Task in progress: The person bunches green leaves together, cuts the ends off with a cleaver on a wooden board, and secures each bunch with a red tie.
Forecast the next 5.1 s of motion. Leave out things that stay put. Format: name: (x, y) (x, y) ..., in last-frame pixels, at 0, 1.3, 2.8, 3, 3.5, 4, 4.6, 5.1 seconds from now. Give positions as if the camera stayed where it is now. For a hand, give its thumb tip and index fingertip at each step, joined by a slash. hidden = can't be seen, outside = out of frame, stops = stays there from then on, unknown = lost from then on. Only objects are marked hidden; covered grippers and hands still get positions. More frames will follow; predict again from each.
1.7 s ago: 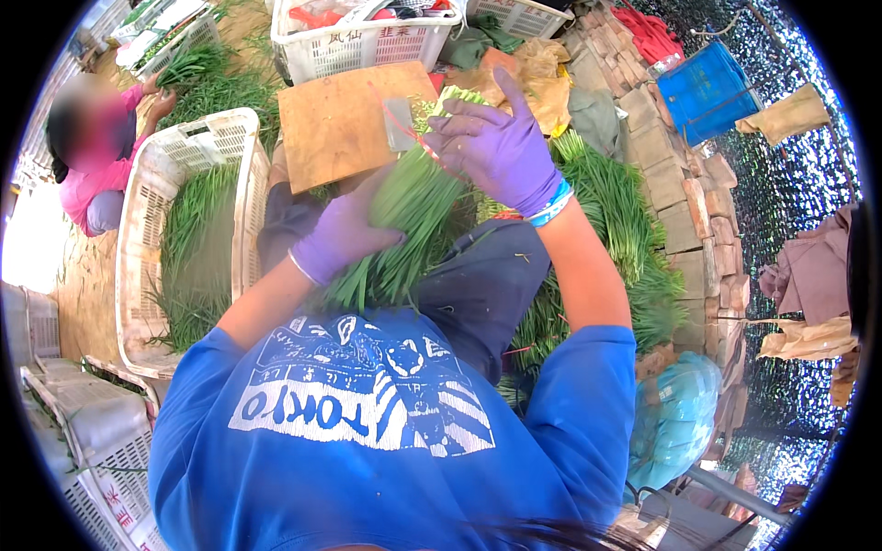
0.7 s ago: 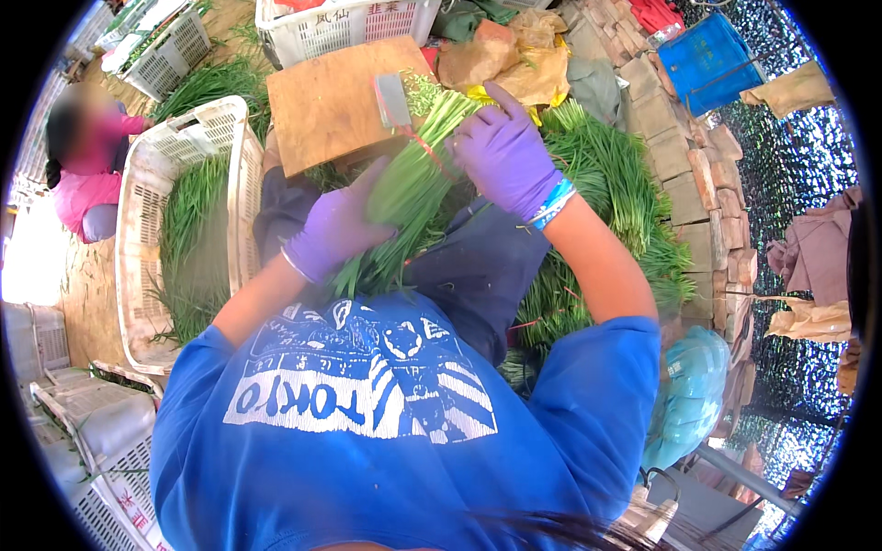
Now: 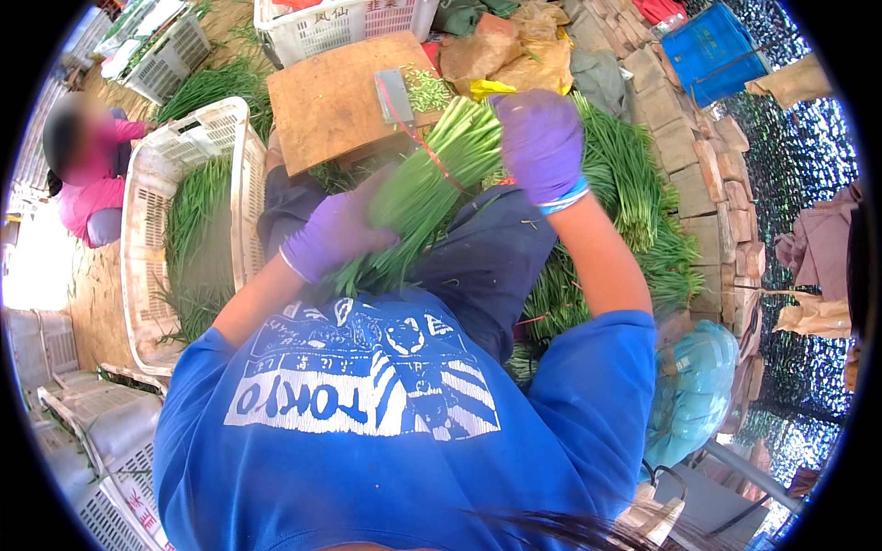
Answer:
bunch of green leaves with red tie: (420, 190) (409, 199) (418, 155) (417, 156) (410, 163) (410, 169) stops
left hand: (391, 242)/(390, 166) (384, 249)/(382, 177) (383, 201)/(377, 220) (369, 170)/(364, 165) (389, 201)/(366, 191) (367, 211)/(362, 199) (378, 224)/(361, 213) (366, 201)/(364, 193)
right hand: (503, 116)/(506, 111) (541, 114)/(539, 105) (409, 160)/(419, 123) (407, 163)/(418, 127) (398, 170)/(409, 132) (405, 178)/(400, 137) (404, 165)/(407, 136) (402, 167)/(408, 138)

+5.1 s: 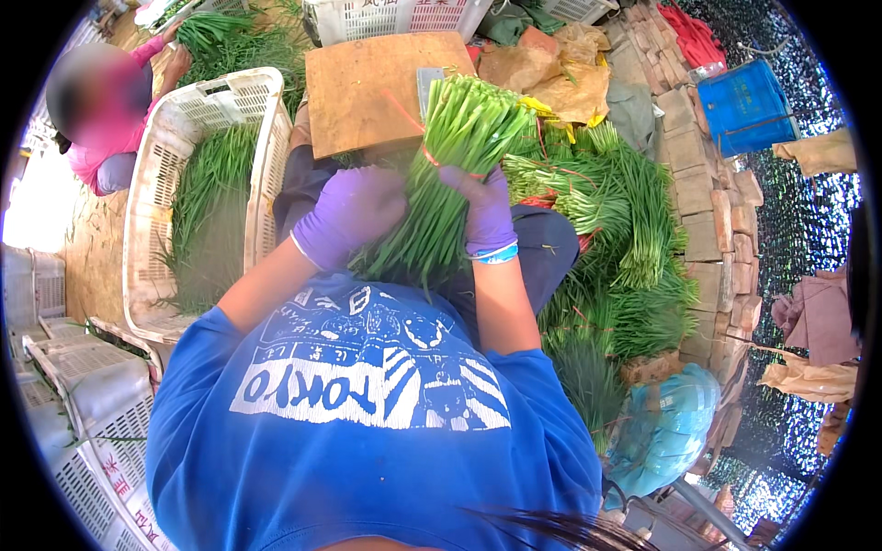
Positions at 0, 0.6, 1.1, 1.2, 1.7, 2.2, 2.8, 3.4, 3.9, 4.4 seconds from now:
bunch of green leaves with red tie: (448, 176) (451, 180) (504, 173) (549, 158) (667, 265) (606, 395) (570, 381) (570, 381) (570, 381) hidden
left hand: (400, 201)/(397, 192) (393, 202)/(390, 195) (306, 210)/(309, 177) (294, 203)/(294, 170) (366, 183)/(379, 171) (406, 184)/(420, 176) (389, 192)/(403, 181) (386, 230)/(400, 215) (313, 157)/(313, 151) (292, 173)/(294, 166)
right hand: (444, 175)/(453, 146) (457, 177)/(465, 149) (576, 177)/(575, 162) (634, 209)/(624, 178) (691, 344)/(701, 319) (622, 467)/(625, 454) (591, 410)/(615, 403) (581, 415)/(579, 417) (582, 331)/(577, 311) (438, 147)/(452, 115)

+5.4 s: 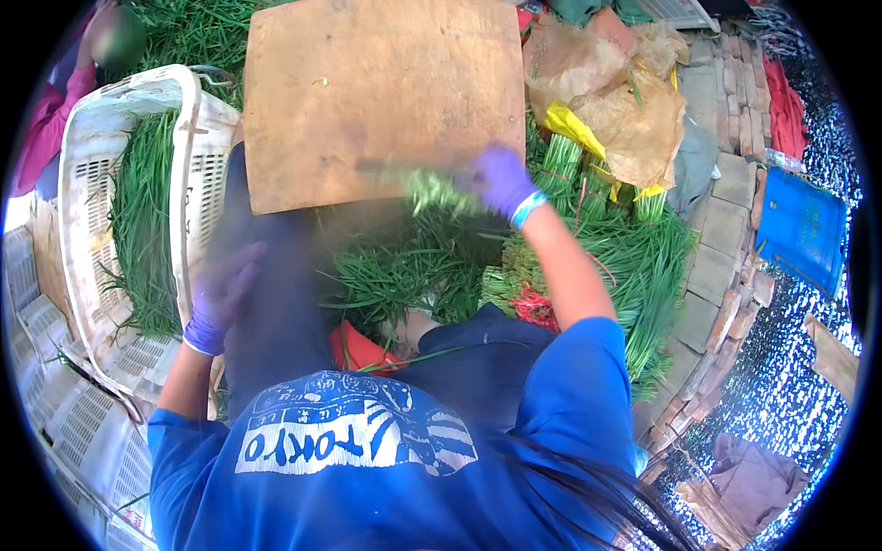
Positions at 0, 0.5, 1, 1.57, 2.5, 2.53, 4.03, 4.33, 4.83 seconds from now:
cleaver with black handle: (411, 171) (484, 65) (464, 88) (493, 143) (554, 140) (557, 141) (528, 146) hidden hidden
pile of cut stem ends: (441, 193) (400, 279) (400, 279) (400, 279) (400, 279) (400, 279) (400, 279) hidden hidden
left hand: (250, 270)/(258, 250) (203, 299)/(199, 278) (220, 322)/(208, 307) (212, 318)/(206, 316) (211, 318)/(206, 317) (211, 317)/(205, 316) (215, 314)/(208, 317) (229, 311)/(228, 310) (236, 289)/(230, 288)
right hand: (463, 181)/(466, 174) (509, 109)/(518, 103) (492, 129)/(499, 120) (483, 179)/(493, 169) (558, 173)/(558, 171) (563, 173)/(563, 171) (506, 186)/(505, 185) (335, 131)/(340, 118) (254, 136)/(254, 116)

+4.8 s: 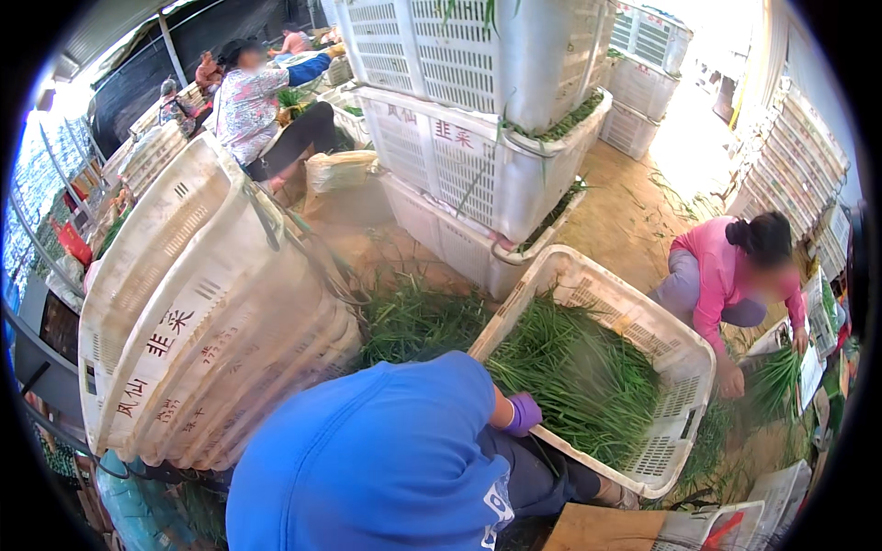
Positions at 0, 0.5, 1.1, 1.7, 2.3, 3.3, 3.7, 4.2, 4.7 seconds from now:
left hand: (525, 434)/(524, 424) (525, 433)/(525, 426) (532, 400)/(547, 377) (548, 351)/(553, 335) (536, 326)/(541, 315) (440, 527)/(447, 531) (429, 515)/(438, 542) (533, 529)/(529, 518) (593, 543)/(623, 505)
right hand: (599, 476)/(610, 477) (579, 540)/(594, 541) outside outside outside (458, 507)/(481, 512) (460, 501)/(472, 508) outside outside

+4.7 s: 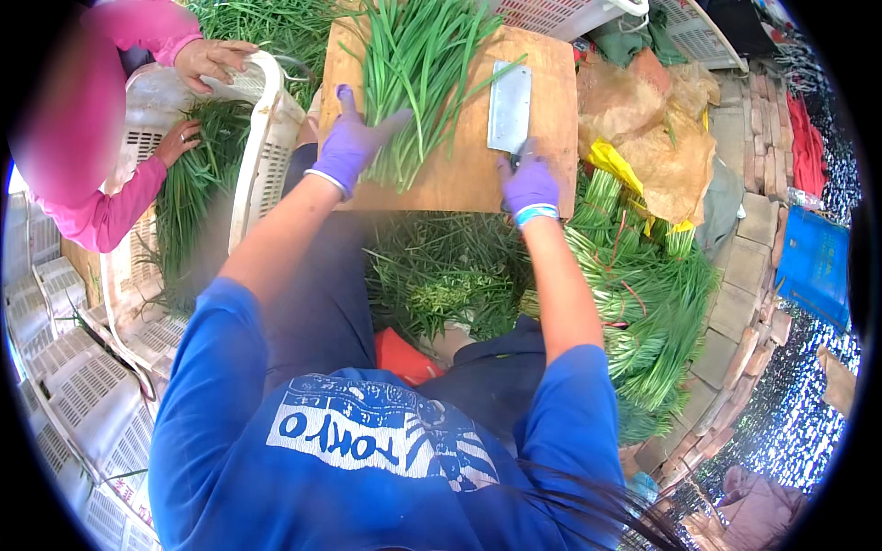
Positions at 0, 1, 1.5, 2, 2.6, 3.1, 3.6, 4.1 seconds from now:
single green leafy stalk: hidden (390, 160) (392, 325) (499, 379) (518, 393) (519, 424) (486, 456) (512, 414)
left hand: (401, 120)/(339, 93) (355, 245)/(366, 236) (372, 393)/(358, 391) (365, 411)/(347, 397) (416, 402)/(423, 393) (398, 413)/(422, 396) (399, 459)/(403, 463) (405, 423)/(406, 396)
right hand: (504, 162)/(536, 141) (380, 224)/(370, 210) (365, 334)/(339, 318) (440, 372)/(418, 350) (472, 400)/(451, 374) (523, 421)/(501, 393) (498, 468)/(460, 429) (528, 410)/(507, 377)

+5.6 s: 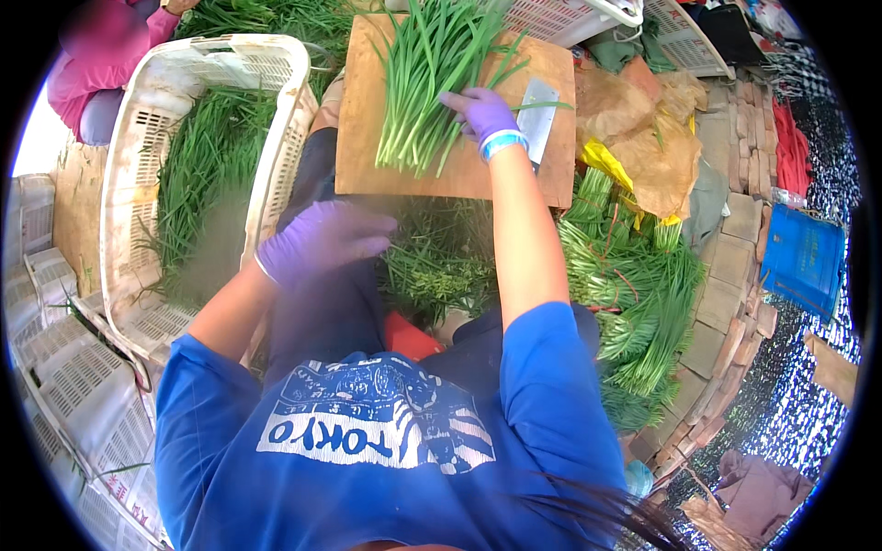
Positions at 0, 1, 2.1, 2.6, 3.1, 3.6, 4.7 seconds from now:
left hand: (379, 255)/(386, 233) (428, 163)/(425, 160) (406, 185)/(407, 181) (409, 195)/(411, 184) (408, 188)/(406, 181) (406, 281)/(410, 274) (384, 100)/(351, 74)
right hand: (444, 103)/(457, 106) (479, 301)/(486, 305) (385, 122)/(390, 85) (385, 123)/(390, 87) (385, 122)/(391, 86) (405, 108)/(426, 69) (495, 151)/(481, 156)

